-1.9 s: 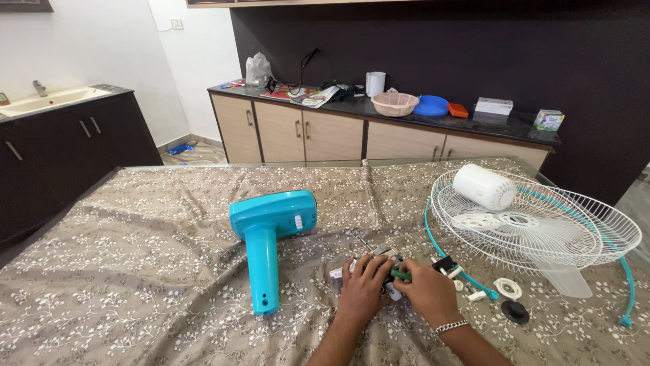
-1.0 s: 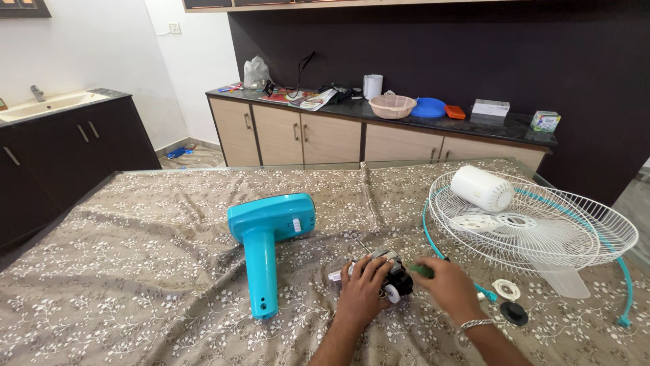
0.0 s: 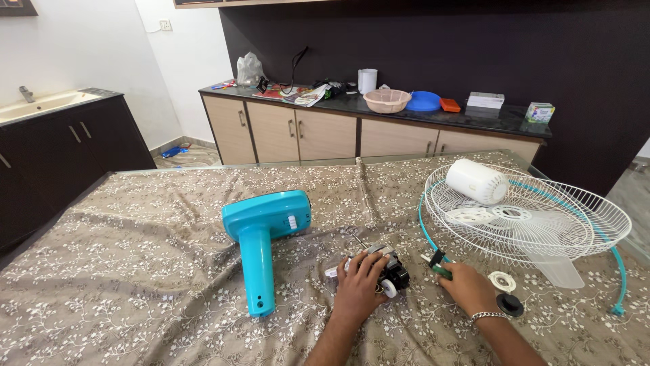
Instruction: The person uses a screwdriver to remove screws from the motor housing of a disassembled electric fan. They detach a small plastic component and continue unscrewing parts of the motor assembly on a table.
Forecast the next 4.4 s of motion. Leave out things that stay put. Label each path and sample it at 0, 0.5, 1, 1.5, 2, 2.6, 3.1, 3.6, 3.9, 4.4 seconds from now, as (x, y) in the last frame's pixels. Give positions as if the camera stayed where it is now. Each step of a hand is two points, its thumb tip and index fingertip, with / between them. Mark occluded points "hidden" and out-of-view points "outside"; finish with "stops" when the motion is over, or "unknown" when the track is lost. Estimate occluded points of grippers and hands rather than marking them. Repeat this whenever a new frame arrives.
green-handled screwdriver: (440, 270) (418, 278) (414, 284) (419, 280) (422, 278) (415, 285) (420, 275) (411, 268) (427, 269) (425, 270)
left hand: (386, 302)/(386, 256) (381, 290)/(382, 261) (394, 294)/(381, 270) (385, 289)/(384, 272) (381, 293)/(379, 279) (388, 290)/(396, 250) (382, 295)/(385, 251) (380, 298)/(402, 258) (393, 282)/(396, 257) (394, 278)/(391, 259)
right hand: (440, 280)/(442, 275) (410, 282)/(409, 273) (403, 286)/(409, 276) (410, 281)/(414, 273) (415, 277)/(420, 275) (405, 286)/(414, 254) (410, 278)/(414, 266) (395, 269)/(396, 269) (414, 265)/(401, 263) (418, 273)/(413, 270)

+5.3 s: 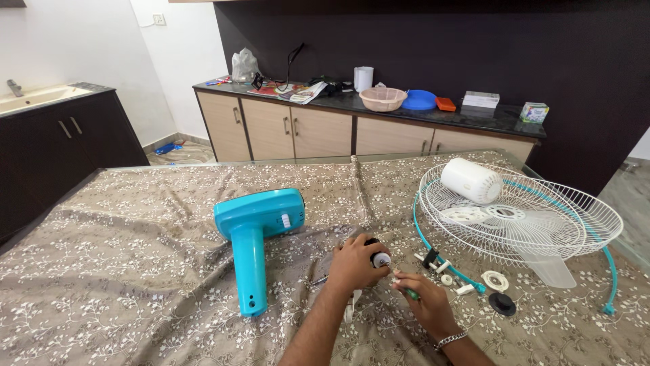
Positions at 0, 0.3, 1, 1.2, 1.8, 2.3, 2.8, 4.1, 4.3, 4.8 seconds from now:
green-handled screwdriver: (406, 290) (406, 289) (403, 282) (400, 280) (396, 282) (399, 280) (397, 280) (396, 279) (397, 280) (412, 281)
left hand: (386, 272)/(384, 254) (386, 272)/(384, 254) (393, 282)/(392, 262) (389, 286)/(388, 262) (386, 273)/(381, 252) (384, 273)/(380, 250) (383, 270)/(380, 250) (387, 269)/(386, 254) stops
right hand: (398, 291)/(400, 283) (399, 290)/(400, 281) (395, 292)/(397, 282) (399, 293)/(399, 285) (392, 298)/(388, 289) (394, 299)/(393, 289) (395, 295)/(391, 287) (394, 295)/(388, 286) (398, 293)/(394, 286) (411, 283)/(408, 273)

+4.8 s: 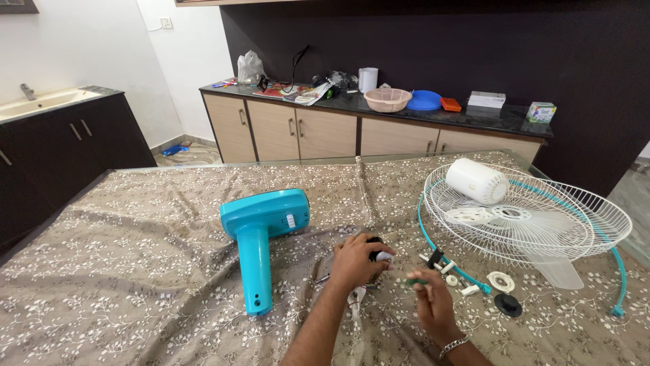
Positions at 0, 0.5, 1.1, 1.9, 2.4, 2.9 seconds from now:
green-handled screwdriver: (416, 282) (410, 278) (412, 276) (412, 275) (423, 270) (427, 272)
left hand: (394, 271)/(391, 254) (389, 272)/(390, 256) (393, 273)/(394, 258) (392, 280)/(396, 260) (397, 290)/(398, 265) (403, 281)/(396, 271)
right hand: (415, 283)/(413, 273) (397, 274)/(398, 273) (396, 273)/(399, 275) (398, 274)/(401, 265) (409, 272)/(411, 271) (410, 270)/(411, 269)

